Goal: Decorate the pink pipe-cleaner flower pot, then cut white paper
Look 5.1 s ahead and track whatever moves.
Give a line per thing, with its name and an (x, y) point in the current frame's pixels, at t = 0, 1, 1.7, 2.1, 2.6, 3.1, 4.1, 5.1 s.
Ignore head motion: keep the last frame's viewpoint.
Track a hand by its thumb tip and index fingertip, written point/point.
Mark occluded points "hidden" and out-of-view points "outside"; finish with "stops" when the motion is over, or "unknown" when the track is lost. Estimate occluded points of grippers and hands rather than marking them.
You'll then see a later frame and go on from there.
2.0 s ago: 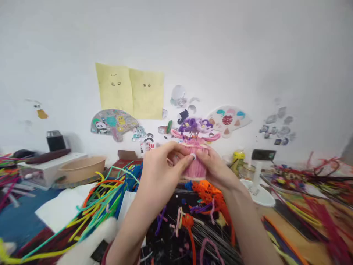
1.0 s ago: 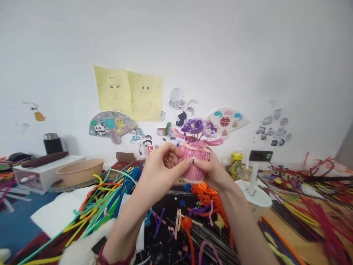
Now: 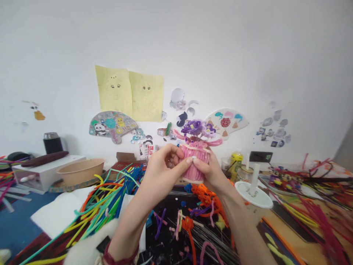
pink pipe-cleaner flower pot with purple flowers: (195, 152) (196, 154) (193, 163) (192, 163) (193, 161) (195, 156) stops
small googly eye: (192, 160) (196, 162) (191, 168) (191, 168) (192, 165) (194, 161) (192, 163) (191, 162)
left hand: (194, 158)/(184, 161) (198, 160)/(183, 163) (193, 169)/(183, 171) (191, 172)/(183, 172) (192, 166)/(191, 167) (193, 161)/(193, 162) (191, 161)/(189, 168) (189, 158)/(186, 163)
right hand: (190, 158)/(186, 149) (194, 160)/(187, 152) (191, 170)/(187, 156) (190, 171)/(188, 159) (193, 167)/(189, 153) (197, 162)/(189, 151) (204, 165)/(192, 148) (190, 161)/(185, 153)

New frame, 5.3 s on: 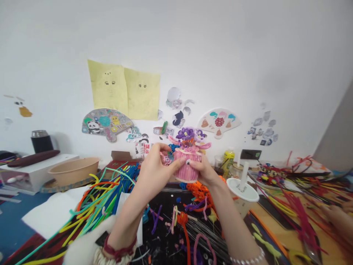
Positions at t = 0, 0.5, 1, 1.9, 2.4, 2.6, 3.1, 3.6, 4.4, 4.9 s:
pink pipe-cleaner flower pot with purple flowers: (188, 155) (188, 156) (189, 155) (189, 150) (188, 150) (188, 149) (185, 149) (187, 148) (176, 141) (176, 140)
small googly eye: (188, 163) (188, 164) (188, 163) (190, 157) (189, 156) (189, 156) (186, 154) (188, 155) hidden hidden
left hand: (183, 158)/(172, 153) (186, 164)/(181, 150) (187, 162)/(182, 147) (196, 169)/(181, 144) (197, 167)/(180, 144) (196, 166)/(178, 144) (193, 164)/(175, 145) (194, 166)/(177, 143) (184, 156)/(161, 136) (182, 156)/(162, 134)
right hand: (187, 161)/(182, 150) (187, 163)/(184, 149) (188, 161)/(188, 148) (189, 156)/(190, 146) (189, 155)/(193, 142) (189, 154)/(193, 142) (187, 154)/(189, 143) (187, 154)/(191, 141) (188, 152)/(188, 150) (195, 150)/(189, 149)

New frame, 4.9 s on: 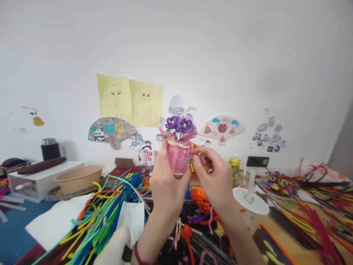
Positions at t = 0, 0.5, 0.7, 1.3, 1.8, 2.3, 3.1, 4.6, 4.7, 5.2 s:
pink pipe-cleaner flower pot with purple flowers: (179, 147) (179, 147) (181, 147) (185, 145) (198, 151) (202, 152) stops
left hand: (185, 164)/(164, 142) (187, 163)/(166, 141) (187, 163)/(168, 141) (195, 165)/(172, 141) (183, 160)/(181, 152) (184, 162)/(185, 161) (188, 170)/(191, 163) (182, 167)/(187, 163) (183, 168)/(187, 165) (185, 166)/(188, 166)
right hand: (198, 158)/(192, 157) (195, 159)/(191, 157) (197, 160)/(191, 160) (191, 156)/(185, 151) (191, 163)/(191, 155) (190, 163)/(196, 152) (192, 165)/(203, 159) (189, 166)/(199, 158) stops

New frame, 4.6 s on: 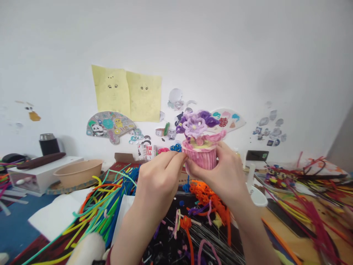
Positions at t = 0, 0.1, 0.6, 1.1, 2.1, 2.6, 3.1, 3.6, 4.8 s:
left hand: (180, 161)/(186, 156) (182, 161)/(186, 159) (184, 159)/(187, 160) (183, 159)/(186, 159) (188, 162)/(190, 168) (188, 162)/(191, 161) (190, 165)/(192, 162) (192, 162)/(192, 162) (183, 163)/(185, 158)

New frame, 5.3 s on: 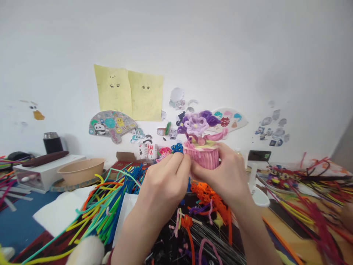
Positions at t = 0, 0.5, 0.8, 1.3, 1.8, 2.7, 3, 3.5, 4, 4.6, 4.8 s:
pink pipe-cleaner flower pot with purple flowers: (202, 145) (203, 145) (204, 145) (202, 142) (199, 142) (198, 142) (199, 142) (202, 145) (180, 137) (181, 140) (180, 141)
left hand: (189, 165)/(190, 162) (190, 162)/(191, 162) (187, 158)/(191, 160) (185, 156)/(187, 156) (183, 155)/(183, 158) (186, 154)/(184, 158) (187, 153)/(185, 158) (202, 159)/(196, 138) (189, 152)/(167, 138) (190, 155)/(165, 141) (189, 157)/(164, 142)
right hand: (191, 161)/(201, 157) (190, 160)/(200, 156) (192, 156)/(202, 150) (188, 157)/(196, 149) (186, 160)/(193, 148) (183, 161)/(188, 148) (184, 162)/(187, 148) (199, 163)/(191, 148) (201, 154)/(201, 153) (200, 154)/(197, 154) (200, 156)/(196, 158)

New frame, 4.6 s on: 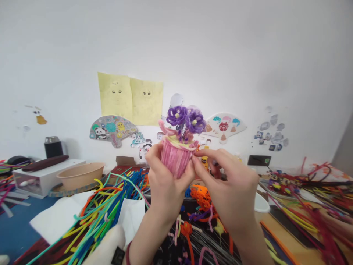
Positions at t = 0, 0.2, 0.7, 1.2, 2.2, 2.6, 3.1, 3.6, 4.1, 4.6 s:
pink pipe-cleaner flower pot with purple flowers: (180, 144) (179, 145) (182, 146) (185, 146) (189, 148) (189, 147) (182, 145) (184, 146) (185, 146) (180, 145)
left hand: (189, 160)/(165, 145) (188, 161)/(164, 147) (187, 163)/(165, 144) (190, 163)/(171, 142) (198, 166)/(176, 147) (196, 165)/(176, 147) (189, 161)/(168, 145) (188, 162)/(170, 145) (190, 163)/(171, 146) (189, 160)/(168, 146)
right hand: (198, 158)/(195, 158) (198, 160)/(195, 162) (198, 161)/(193, 161) (199, 162)/(196, 164) (200, 167)/(197, 168) (198, 168)/(196, 167) (200, 162)/(196, 160) stops

